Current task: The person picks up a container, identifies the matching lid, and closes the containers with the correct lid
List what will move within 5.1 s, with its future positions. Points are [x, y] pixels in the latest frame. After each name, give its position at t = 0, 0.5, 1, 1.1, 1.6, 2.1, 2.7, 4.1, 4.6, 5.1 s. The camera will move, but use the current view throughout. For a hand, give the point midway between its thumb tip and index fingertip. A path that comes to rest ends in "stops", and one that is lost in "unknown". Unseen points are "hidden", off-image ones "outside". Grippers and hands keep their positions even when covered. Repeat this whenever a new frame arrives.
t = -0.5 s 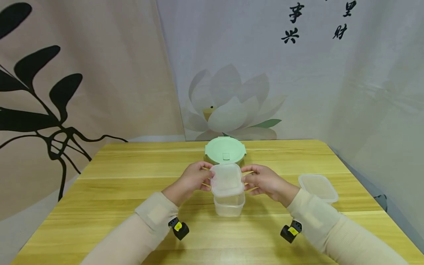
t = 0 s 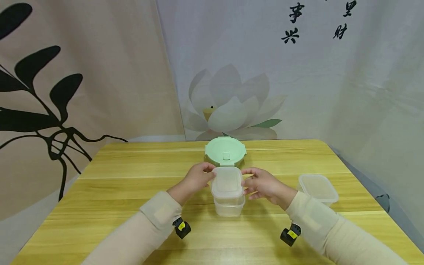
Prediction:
small translucent square lid: [227, 183] [228, 186] [229, 188] stops
left hand: [213, 172] [214, 175] [215, 178] [215, 178] [216, 179] [215, 179] [216, 180] [212, 190] [213, 194] [215, 192]
right hand: [236, 178] [237, 182] [238, 185] [238, 185] [238, 188] [237, 189] [237, 188] [239, 193] [237, 194] [237, 189]

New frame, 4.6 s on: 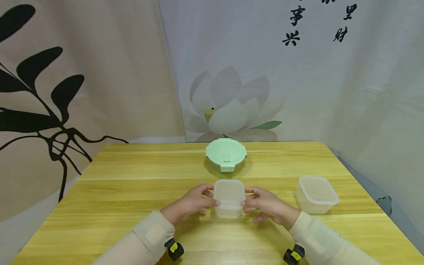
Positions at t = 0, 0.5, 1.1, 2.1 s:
small translucent square lid: [229, 194] [230, 192] [229, 190] [219, 193]
small clear square container: [229, 206] [230, 204] [229, 203] [219, 206]
right hand: [238, 196] [238, 190] [237, 190] [229, 193]

